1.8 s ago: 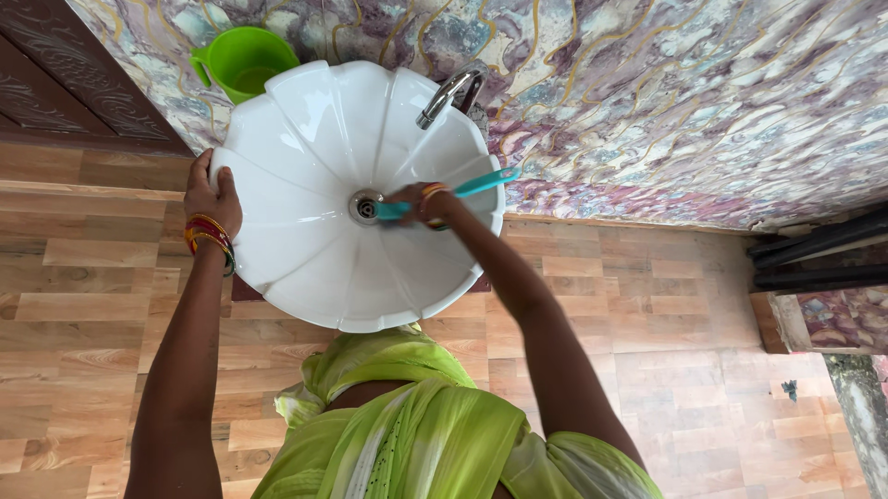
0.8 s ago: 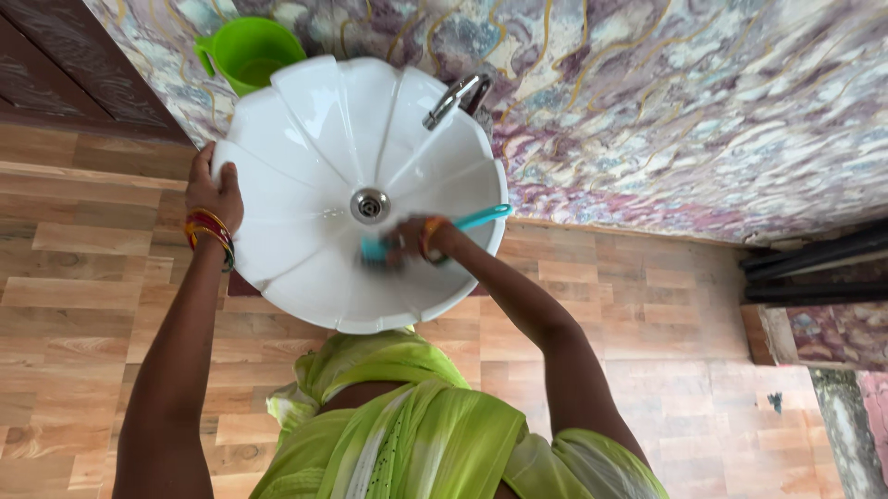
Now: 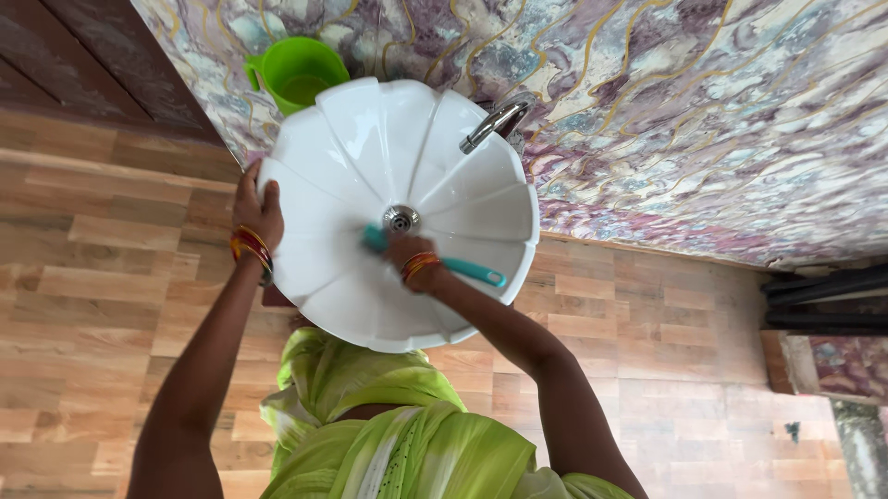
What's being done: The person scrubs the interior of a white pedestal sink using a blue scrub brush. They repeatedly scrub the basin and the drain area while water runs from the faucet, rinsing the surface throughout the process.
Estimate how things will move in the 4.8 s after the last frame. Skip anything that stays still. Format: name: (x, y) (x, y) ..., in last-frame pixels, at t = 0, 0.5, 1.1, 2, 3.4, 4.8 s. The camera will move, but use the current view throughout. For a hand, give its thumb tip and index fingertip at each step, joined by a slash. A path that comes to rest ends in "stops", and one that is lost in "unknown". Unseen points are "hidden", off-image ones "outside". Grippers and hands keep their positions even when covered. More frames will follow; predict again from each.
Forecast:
blue scrub brush: (433, 261) (371, 288) (350, 259) (437, 255) (339, 287) (513, 300)
left hand: (273, 180)/(255, 161) (272, 195)/(264, 175) (258, 166)/(266, 144) (260, 181)/(274, 163) (265, 186)/(282, 171) (257, 187)/(275, 173)
right hand: (389, 257)/(391, 232) (328, 270)/(339, 242) (324, 231)/(339, 198) (417, 232)/(436, 198) (316, 258)/(331, 216) (481, 282)/(481, 239)

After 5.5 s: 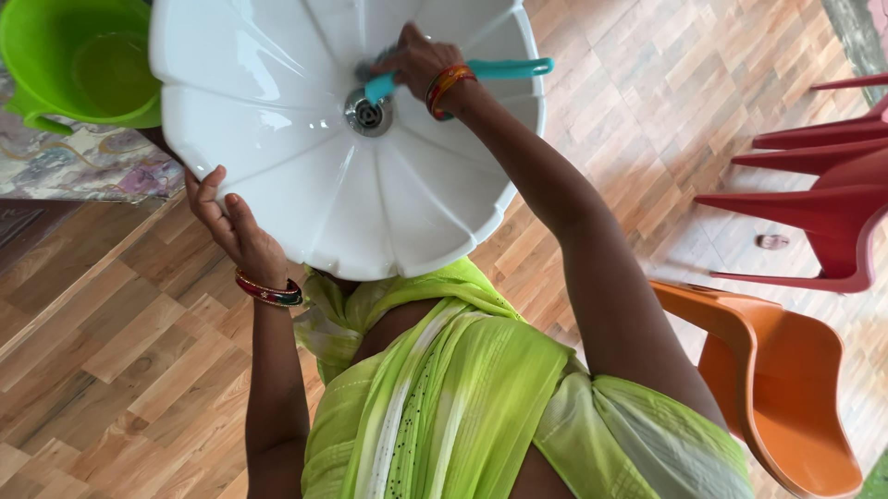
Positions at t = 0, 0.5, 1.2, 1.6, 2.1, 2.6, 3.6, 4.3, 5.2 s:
blue scrub brush: (455, 73) (433, 90) (417, 94) (411, 75) (411, 62) (430, 52) (378, 108) (290, 67) (416, 114)
left hand: (225, 200)/(222, 170) (220, 207)/(218, 183) (217, 210)/(217, 187) (216, 205)/(215, 182) (217, 209)/(217, 184) (213, 211)/(212, 186) (218, 207)/(216, 186) (221, 209)/(193, 178) (220, 206)/(214, 176)
right hand: (408, 88)/(385, 78) (382, 79)/(367, 67) (380, 94)/(376, 28) (350, 77)/(330, 12) (363, 40)/outside (376, 28)/outside (336, 82)/(298, 39) (239, 73)/(210, 13) (357, 129)/(320, 97)

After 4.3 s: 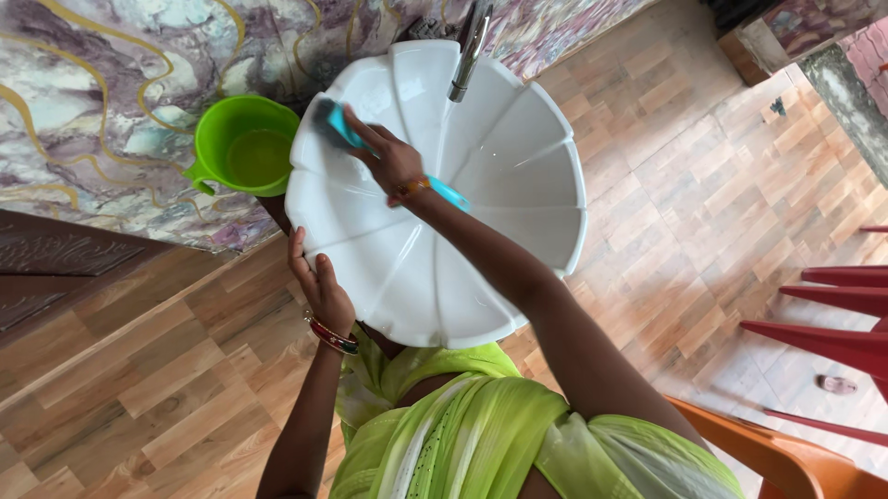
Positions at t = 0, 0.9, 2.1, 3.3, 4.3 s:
blue scrub brush: (395, 161) (482, 208) (451, 215) (483, 227) (392, 195)
right hand: (358, 160)/(352, 119) (431, 214)/(409, 185) (405, 212)/(387, 187) (438, 227)/(420, 197) (360, 176)/(351, 140)

